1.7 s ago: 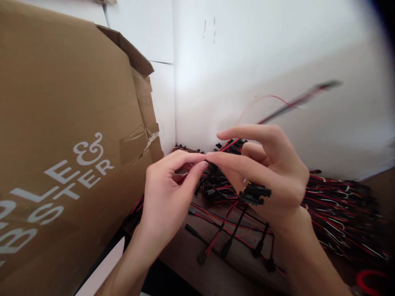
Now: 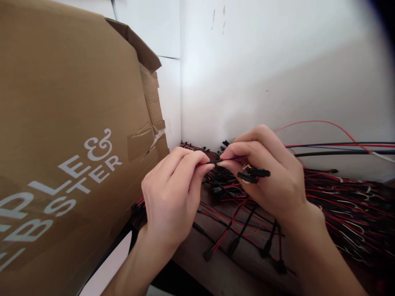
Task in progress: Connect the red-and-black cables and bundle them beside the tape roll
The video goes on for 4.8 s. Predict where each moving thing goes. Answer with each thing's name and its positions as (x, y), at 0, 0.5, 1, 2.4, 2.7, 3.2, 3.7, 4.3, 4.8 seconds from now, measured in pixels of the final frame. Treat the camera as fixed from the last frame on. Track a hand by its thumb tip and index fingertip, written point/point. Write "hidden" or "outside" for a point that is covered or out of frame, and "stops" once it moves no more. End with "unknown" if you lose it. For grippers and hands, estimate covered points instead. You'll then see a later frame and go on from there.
bunch of red-and-black cables: (254, 193) (261, 196) (258, 201) (264, 202) (263, 203) (272, 187) (287, 171) (275, 169) (289, 161)
red-and-black cable with connectors: (216, 161) (218, 159) (211, 165) (218, 164) (219, 163) (218, 158) (228, 152) (228, 176) (284, 187)
left hand: (208, 162)/(212, 168) (207, 166)/(221, 163) (204, 166)/(205, 170) (218, 191)/(212, 168) (218, 194)/(214, 160) (185, 182)/(185, 160) (179, 183)/(179, 175) (161, 201)/(176, 195) unknown
right hand: (228, 157)/(220, 164) (228, 160)/(219, 167) (229, 162)/(218, 171) (232, 166)/(229, 177) (228, 166)/(230, 180) (244, 151)/(240, 159) (264, 140)/(267, 140) (261, 157)/(256, 157) (302, 137)/(320, 150)

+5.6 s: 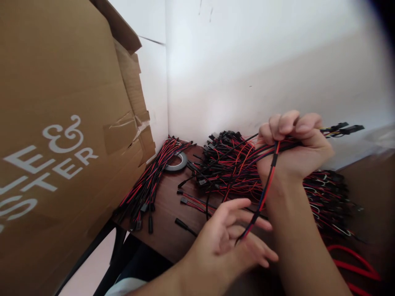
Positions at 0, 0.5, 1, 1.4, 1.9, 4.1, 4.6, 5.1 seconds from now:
bunch of red-and-black cables: (262, 152) (262, 154) (294, 158) (282, 164) (260, 178) (302, 165) (275, 156) (276, 157)
red-and-black cable with connectors: (267, 187) (276, 189) (236, 142) (223, 136) (234, 175) hidden hidden hidden
red-and-black cable with connectors: hidden hidden hidden hidden hidden (158, 142) (167, 154) (159, 167)
left hand: (276, 268)/(260, 208) (279, 222)/(283, 244) (205, 166)/(208, 165) (198, 159)/(199, 159) (210, 191)/(213, 195) (161, 139)/(156, 140) (180, 133)/(176, 132) (178, 155)/(175, 157)
right hand: (291, 132)/(301, 141) (290, 134)/(299, 139) (308, 130)/(306, 127) (275, 136)/(271, 133) (252, 140)/(254, 148) outside/(393, 121) (300, 103)/(310, 117) (309, 106)/(319, 119)

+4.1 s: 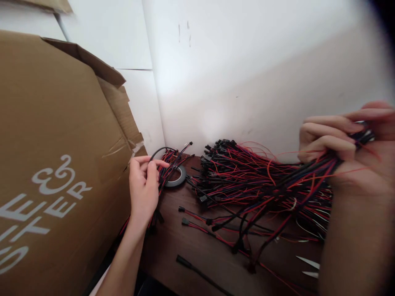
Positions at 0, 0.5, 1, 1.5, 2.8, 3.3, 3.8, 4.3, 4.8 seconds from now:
bunch of red-and-black cables: (302, 174) (271, 171) (273, 171) (262, 168) (285, 163) (277, 166) (277, 165) (284, 166) (286, 167)
red-and-black cable with connectors: (154, 164) (164, 175) (159, 185) (171, 170) (238, 167) (259, 169) (259, 173) (263, 171) (268, 173)
left hand: (157, 161)/(152, 163) (175, 152)/(172, 152) (177, 170)/(175, 173) (186, 155)/(179, 158) (164, 211)/(171, 192) (176, 219)/(181, 210) (218, 213)/(221, 214) (223, 213)/(223, 213) (227, 218)/(226, 217)
right hand: (387, 107)/(383, 125) (284, 118)/(297, 131) (294, 121)/(307, 131) (265, 118)/(268, 124) (319, 103)/(310, 119) (301, 113)/(312, 124) (304, 114)/(315, 124) (322, 115)/(321, 127) (322, 113)/(320, 125)

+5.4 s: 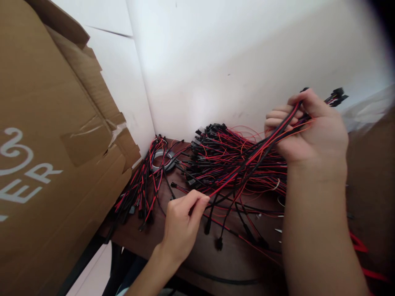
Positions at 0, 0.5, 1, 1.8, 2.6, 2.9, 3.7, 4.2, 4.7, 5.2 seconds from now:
red-and-black cable with connectors: hidden (156, 177) (153, 160) (254, 150) (246, 154) (247, 154) (245, 171) (252, 168) (250, 163) (257, 166)
left hand: (207, 198)/(210, 207) (167, 169)/(163, 166) (159, 139)/(161, 138) (227, 187)/(227, 180) (233, 176)/(237, 166) (238, 174)/(238, 173) (217, 224)/(221, 220) (221, 208)/(222, 204) (213, 200)/(218, 201) (237, 216)/(242, 216)
right hand: (300, 91)/(305, 103) (303, 82)/(307, 101) (300, 78)/(298, 90) (308, 67)/(307, 91) (293, 88)/(293, 100) (296, 86)/(293, 100) (319, 98)/(310, 108) (319, 101)/(320, 116) (318, 101)/(326, 116) (319, 99)/(324, 113)

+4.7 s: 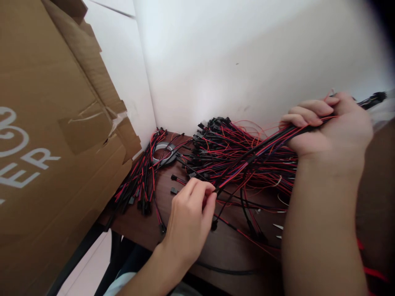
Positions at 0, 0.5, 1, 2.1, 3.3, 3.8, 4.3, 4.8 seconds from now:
bunch of red-and-black cables: (275, 144) (275, 143) (274, 144) (278, 146) (270, 140) (269, 140) (269, 138) (283, 120)
red-and-black cable with connectors: (253, 157) (260, 160) (266, 163) hidden hidden hidden hidden hidden
red-and-black cable with connectors: hidden hidden hidden hidden (150, 159) (156, 149) (152, 127) (239, 112)
left hand: (213, 193)/(218, 194) (237, 209)/(241, 209) (238, 211)/(248, 220) (171, 159)/(172, 152) (164, 142)/(165, 145) (178, 129)/(180, 137) (169, 109)/(172, 110) (234, 118)/(242, 121)
right hand: (330, 94)/(337, 109) (332, 91)/(336, 106) (327, 93)/(335, 108) (329, 87)/(332, 83) (306, 88)/(311, 83) (309, 82)/(318, 79) (308, 84)/(316, 81) (324, 55)/(304, 66)

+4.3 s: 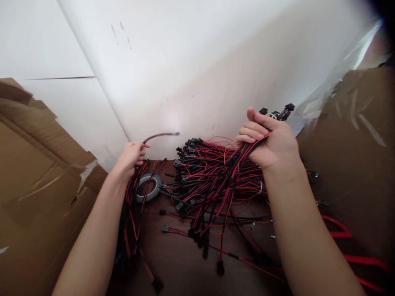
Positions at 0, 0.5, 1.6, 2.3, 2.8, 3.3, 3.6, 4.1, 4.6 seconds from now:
bunch of red-and-black cables: (239, 158) (241, 146) (248, 155) (258, 162) (258, 161) (250, 161) (250, 161) (250, 160) (249, 154)
red-and-black cable with connectors: (133, 169) (204, 145) (224, 173) hidden hidden hidden hidden hidden hidden
left hand: (147, 147)/(150, 147) (202, 150)/(211, 150) (199, 194)/(203, 188) (194, 193)/(198, 187) (193, 189)/(197, 185) (203, 196)/(207, 198) (200, 194)/(204, 194) (203, 193)/(209, 187) (231, 162)/(232, 160)
right hand: (251, 111)/(255, 110) (249, 97)/(238, 106) (281, 105)/(282, 129) (291, 130)/(305, 137) (292, 128)/(308, 135) (281, 122)/(296, 132) (281, 123)/(296, 132) (279, 122)/(296, 132) (270, 117)/(289, 128)

